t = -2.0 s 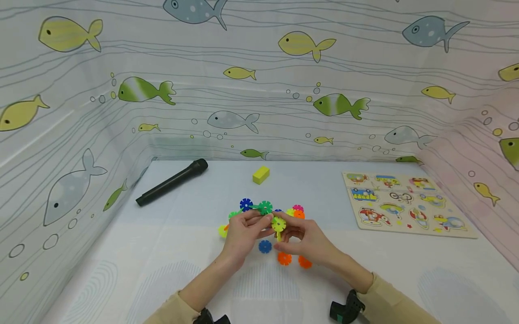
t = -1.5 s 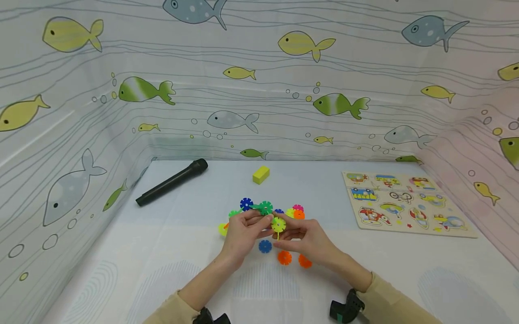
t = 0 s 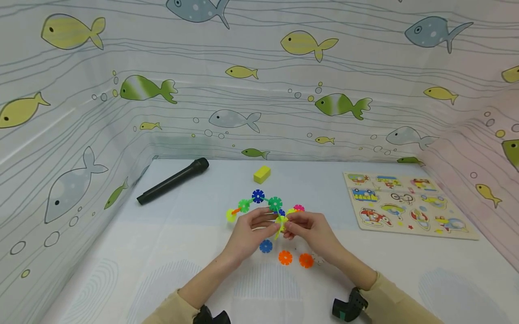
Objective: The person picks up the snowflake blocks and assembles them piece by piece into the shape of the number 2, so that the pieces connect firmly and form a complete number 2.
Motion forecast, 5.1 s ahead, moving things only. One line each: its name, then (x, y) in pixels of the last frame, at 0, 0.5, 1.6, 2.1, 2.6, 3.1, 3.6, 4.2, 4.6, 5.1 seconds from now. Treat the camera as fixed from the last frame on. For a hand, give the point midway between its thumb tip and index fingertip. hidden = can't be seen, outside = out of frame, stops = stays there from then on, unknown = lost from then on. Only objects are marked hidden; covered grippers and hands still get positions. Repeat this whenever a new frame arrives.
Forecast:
orange snowflake block: hidden hidden (300, 213) (300, 217) (292, 223) (279, 235) (275, 238) stops
right hand: (279, 225) (281, 222) (295, 215) (295, 218) (288, 226) (275, 241) stops

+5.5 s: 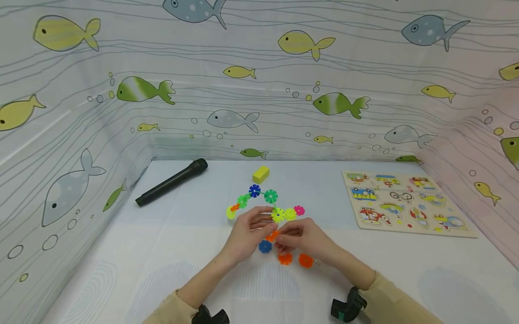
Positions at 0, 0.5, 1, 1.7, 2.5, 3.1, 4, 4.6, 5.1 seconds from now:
multicolored snowflake block chain: (271, 196) (276, 200) (283, 195) (282, 197) (280, 196) (280, 196) (278, 193) stops
yellow snowflake block: (290, 213) hidden hidden hidden hidden (293, 213) (279, 241) (273, 244) (272, 244)
left hand: (271, 218) (275, 223) (273, 229) stops
right hand: (271, 239) (281, 222) (286, 216) (285, 218) (290, 209) (286, 216) (277, 239) (270, 244) (269, 243)

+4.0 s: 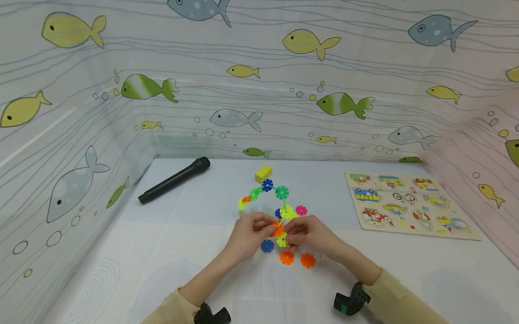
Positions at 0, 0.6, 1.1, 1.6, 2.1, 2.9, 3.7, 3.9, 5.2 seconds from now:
multicolored snowflake block chain: (281, 193) (281, 193) (279, 193) (276, 191) (265, 189) (263, 188) (261, 185) (260, 186) (263, 189)
yellow snowflake block: (281, 222) (282, 221) (283, 220) (282, 220) (277, 216) stops
yellow snowflake block: (282, 240) (275, 244) (275, 243) (277, 241) (275, 235) stops
right hand: (280, 238) (273, 244) (272, 242) (266, 245) (265, 238) (266, 237) (270, 226) (270, 228) (270, 231)

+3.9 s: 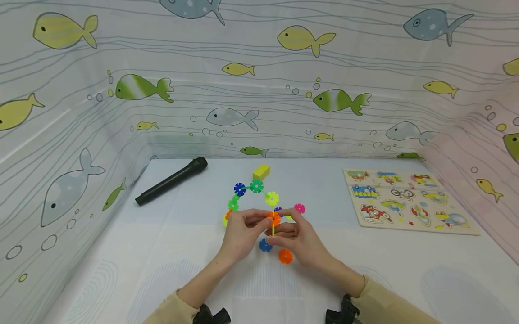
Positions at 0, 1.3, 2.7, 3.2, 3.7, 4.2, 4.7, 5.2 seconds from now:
multicolored snowflake block chain: (256, 185) (260, 188) (275, 181) (275, 179) (273, 179) (277, 181) (279, 181) (275, 177)
pink snowflake block: (300, 208) (300, 208) (300, 208) (299, 208) (298, 209) (302, 211) (297, 215) (282, 231)
right hand: (267, 227) (267, 230) (280, 220) (287, 210) (296, 208) (297, 211) (292, 216) (277, 233)

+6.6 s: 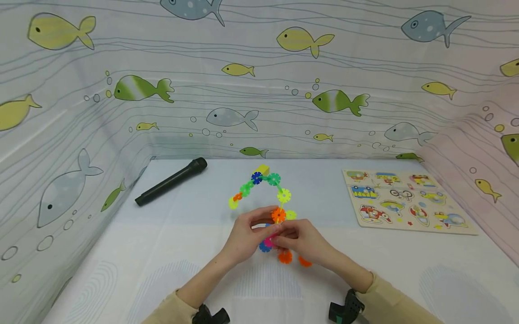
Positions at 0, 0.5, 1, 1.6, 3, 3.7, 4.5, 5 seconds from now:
multicolored snowflake block chain: (274, 179) (274, 178) (272, 177) (272, 177) (273, 178) (277, 182) (263, 174) (263, 174)
yellow snowflake block: (281, 205) (280, 204) (279, 204) (280, 203) (280, 203) (282, 208) (272, 198) (273, 199)
orange snowflake block: (278, 215) (278, 214) (277, 213) (278, 213) (278, 213) (279, 216) (270, 207) (271, 208)
yellow snowflake block: hidden hidden hidden hidden hidden (277, 225) (268, 218) (269, 218)
pink snowflake block: (270, 241) (271, 240) (271, 239) (271, 237) (272, 236) (272, 240) (265, 229) (267, 230)
orange snowflake block: (285, 257) (285, 257) (285, 257) (285, 257) (285, 257) (285, 257) (285, 255) (284, 240)
left hand: (274, 218) (274, 217) (273, 216) (273, 216) (272, 215) (274, 219) (265, 210) (266, 211)
right hand: (266, 241) (267, 240) (267, 240) (267, 240) (269, 235) (280, 219) (276, 259) (277, 242)

